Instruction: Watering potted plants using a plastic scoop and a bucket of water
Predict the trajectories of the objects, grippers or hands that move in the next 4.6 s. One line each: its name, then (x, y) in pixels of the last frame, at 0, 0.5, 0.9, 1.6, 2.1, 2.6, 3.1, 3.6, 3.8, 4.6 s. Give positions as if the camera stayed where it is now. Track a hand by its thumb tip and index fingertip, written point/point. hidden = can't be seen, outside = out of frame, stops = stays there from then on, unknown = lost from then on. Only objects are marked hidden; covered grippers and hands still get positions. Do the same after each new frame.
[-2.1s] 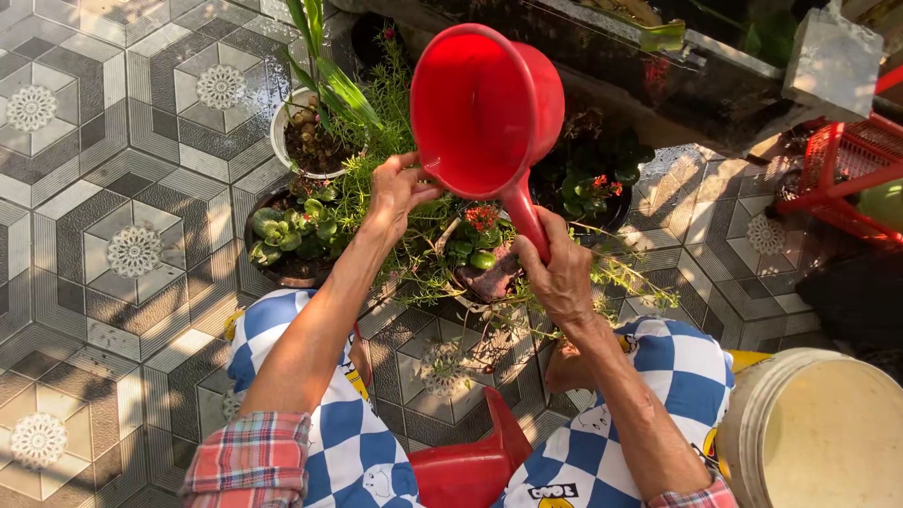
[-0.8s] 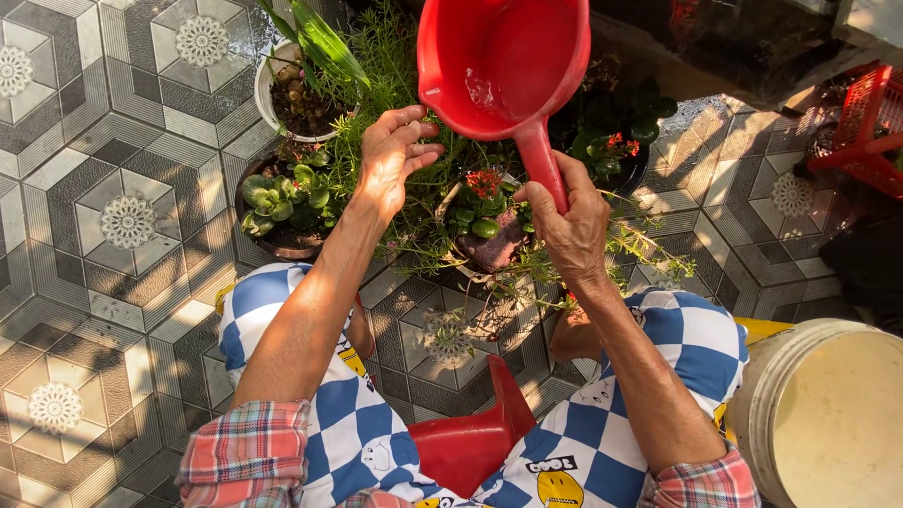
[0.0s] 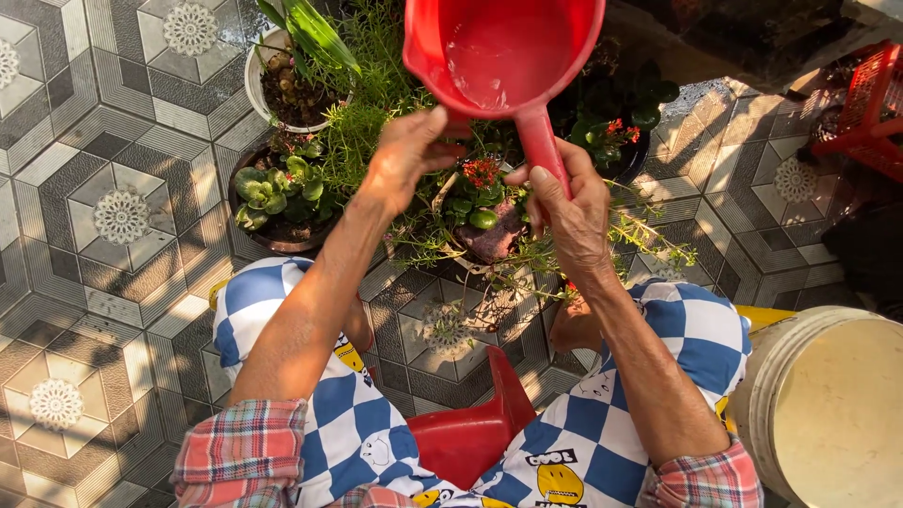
red plastic water scoop: (505, 42) (457, 30) (478, 46) (521, 81) (545, 90) (549, 80) (568, 39) (594, 1) (618, 3) outside
left hand: (443, 108)/(458, 115) (475, 148)/(469, 129) (450, 187)/(451, 167) (458, 223)/(465, 190) (476, 228)/(480, 199) (492, 223)/(502, 179) (514, 191)/(527, 139) (532, 156)/(547, 99) (551, 152)/(569, 94) (535, 126)/(536, 91)
right hand: (534, 167)/(540, 136) (475, 177)/(465, 166) (520, 154)/(515, 139) (545, 146)/(540, 136) (562, 158)/(557, 141) (572, 156)/(573, 134) (580, 125)/(580, 103) (599, 93)/(595, 77) (606, 87)/(602, 69) (719, 70)/(699, 63)

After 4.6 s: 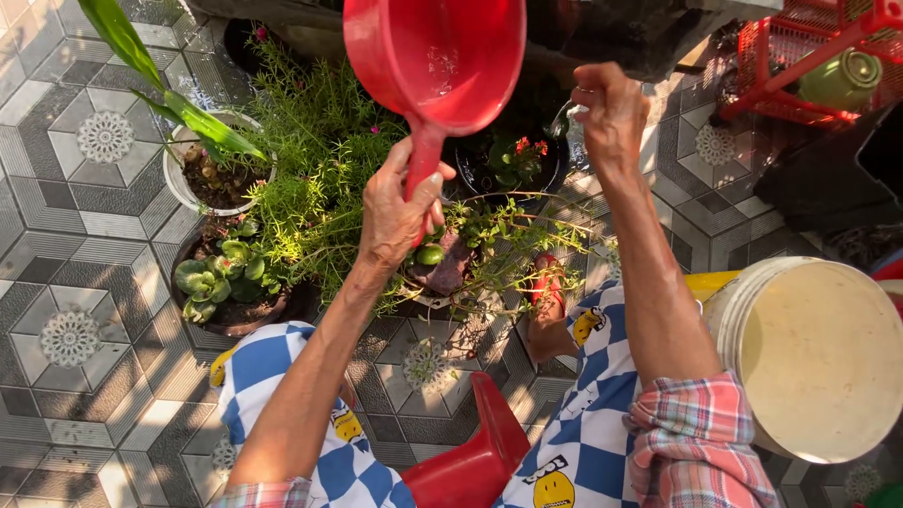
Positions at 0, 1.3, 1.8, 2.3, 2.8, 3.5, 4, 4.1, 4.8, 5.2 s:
red plastic water scoop: (435, 54) (863, 358) (759, 335) (889, 218) (415, 88) (342, 118) (363, 117) (358, 120) (337, 155) (376, 168)
left hand: (440, 173)/(434, 140) (291, 194)/(325, 187) (282, 189)/(313, 185) (304, 191)/(325, 183) (315, 177)/(313, 157) (323, 188)/(324, 165) (299, 188)/(294, 157) (301, 194)/(296, 163) (320, 212)/(325, 189) (365, 236)/(376, 218)
right hand: (599, 79)/(581, 76) (865, 406)/(858, 404) (737, 354)/(750, 361) outside/(902, 331) (496, 224)/(497, 182) (424, 246)/(431, 207) (438, 230)/(445, 192) (431, 234)/(437, 194) (429, 253)/(431, 210) (481, 267)/(479, 226)

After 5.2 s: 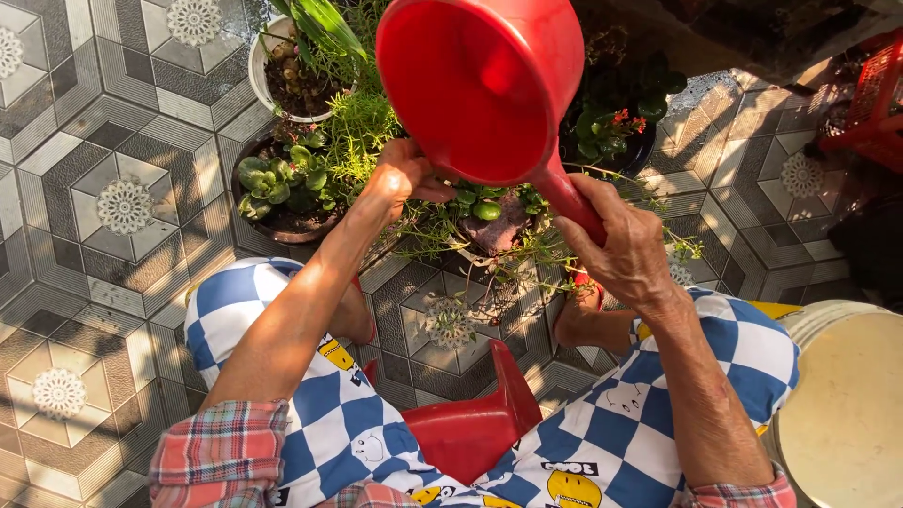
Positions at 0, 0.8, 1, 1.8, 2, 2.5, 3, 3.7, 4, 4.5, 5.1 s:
red plastic water scoop: (480, 90) (475, 72) (425, 61) (349, 55) (353, 56) (346, 66) (354, 66) (428, 52) (470, 46) (478, 48) (441, 19)
left hand: (436, 168)/(449, 154) (421, 132)/(427, 99) (381, 136)/(384, 92) (321, 126)/(308, 84) (312, 121)/(299, 72) (302, 136)/(302, 91) (265, 134)/(232, 113) (305, 104)/(308, 76) (329, 89)/(325, 74) (336, 93)/(342, 67) (391, 106)/(396, 76)
right hand: (557, 221)/(568, 177) (535, 196)/(551, 153) (494, 184)/(511, 141) (419, 171)/(428, 129) (419, 160)/(430, 118) (412, 172)/(421, 124) (410, 164)/(420, 123) (474, 141)/(482, 105) (509, 138)/(517, 103) (512, 142)/(521, 108) (488, 164)/(512, 126)

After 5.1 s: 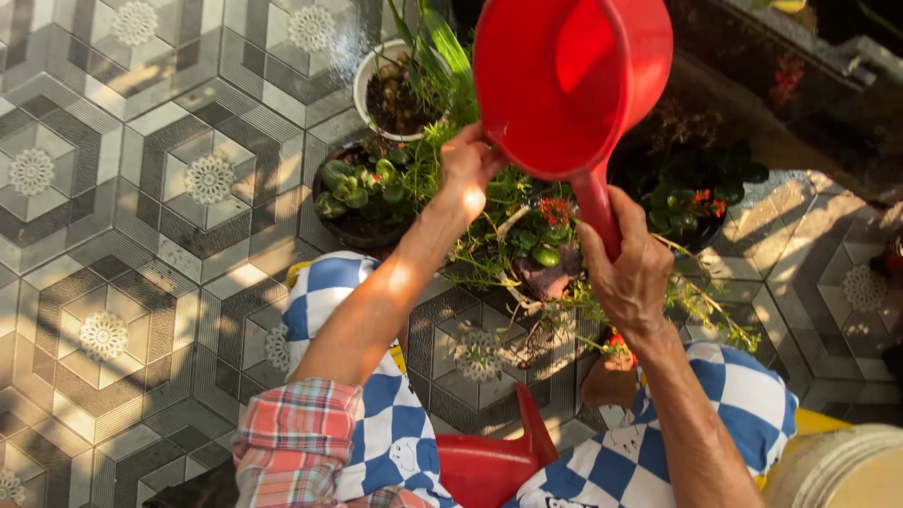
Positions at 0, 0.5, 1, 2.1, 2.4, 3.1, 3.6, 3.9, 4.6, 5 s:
red plastic water scoop: (570, 85) (595, 77) (583, 79) (585, 71) (602, 65) (625, 46) (651, 47) (627, 49) (642, 61) (638, 81)
left hand: (486, 144)/(496, 118) (508, 151)/(515, 127) (511, 150)/(518, 133) (511, 152)/(518, 131) (507, 127)/(516, 105) (529, 111)/(537, 83) (528, 107)/(524, 59) (534, 108)/(516, 73) (506, 73)/(481, 60) (498, 103)/(496, 86)
right hand: (580, 220)/(611, 190) (600, 219)/(625, 189) (590, 216)/(614, 189) (588, 209)/(613, 183) (598, 208)/(627, 178) (597, 184)/(628, 154) (613, 184)/(650, 153) (603, 186)/(636, 153) (623, 182)/(650, 154) (626, 197)/(651, 170)

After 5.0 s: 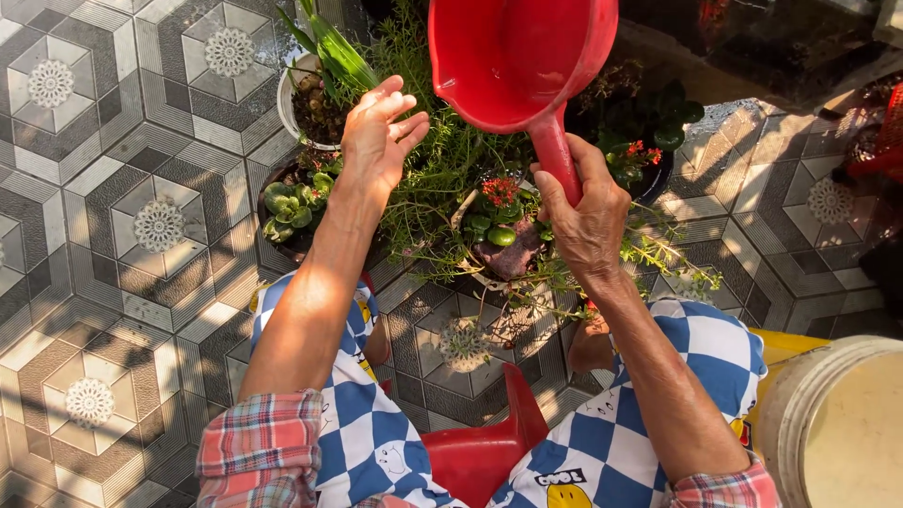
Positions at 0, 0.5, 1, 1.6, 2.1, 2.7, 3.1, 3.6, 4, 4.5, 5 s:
red plastic water scoop: (522, 51) (523, 68) (504, 83) (486, 91) (514, 94) (566, 116) (570, 122) (546, 98) (476, 88) (476, 74) (533, 102)
left hand: (402, 98)/(401, 80) (419, 146)/(419, 123) (425, 154)/(419, 135) (432, 144)/(431, 126) (446, 155)/(451, 130) (484, 175)/(493, 160) (492, 177)/(501, 162) (548, 200)/(553, 183) (520, 195)/(521, 186) (477, 196)/(468, 184) (471, 220)/(463, 202)
right hand: (538, 171)/(558, 138) (543, 182)/(563, 150) (537, 193)/(555, 159) (530, 202)/(546, 163) (564, 212)/(582, 173) (612, 248)/(636, 204) (626, 250)/(649, 208) (581, 215)/(566, 194) (520, 214)/(503, 192) (526, 190)/(520, 176) (540, 184)/(534, 169)

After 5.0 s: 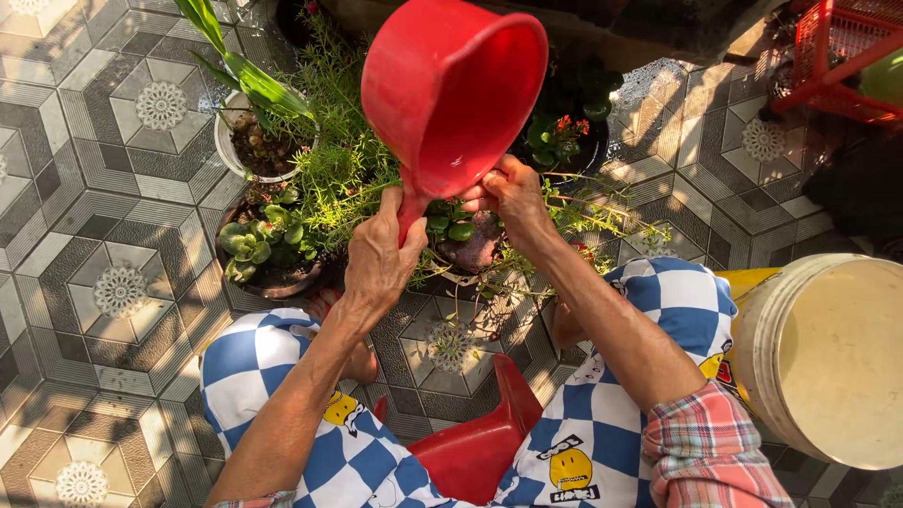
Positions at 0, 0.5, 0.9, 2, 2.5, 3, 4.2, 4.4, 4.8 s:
red plastic water scoop: (451, 99) (463, 101) (447, 106) (475, 111) (477, 111) (477, 113) (482, 114) (484, 114) (491, 113)
left hand: (418, 221)/(407, 205) (421, 227)/(410, 210) (416, 223)/(409, 208) (434, 227)/(425, 204) stops
right hand: (481, 174)/(473, 162) (481, 172)/(476, 165) (482, 187)/(478, 184) (499, 173)/(489, 169) (495, 172)/(485, 170) stops

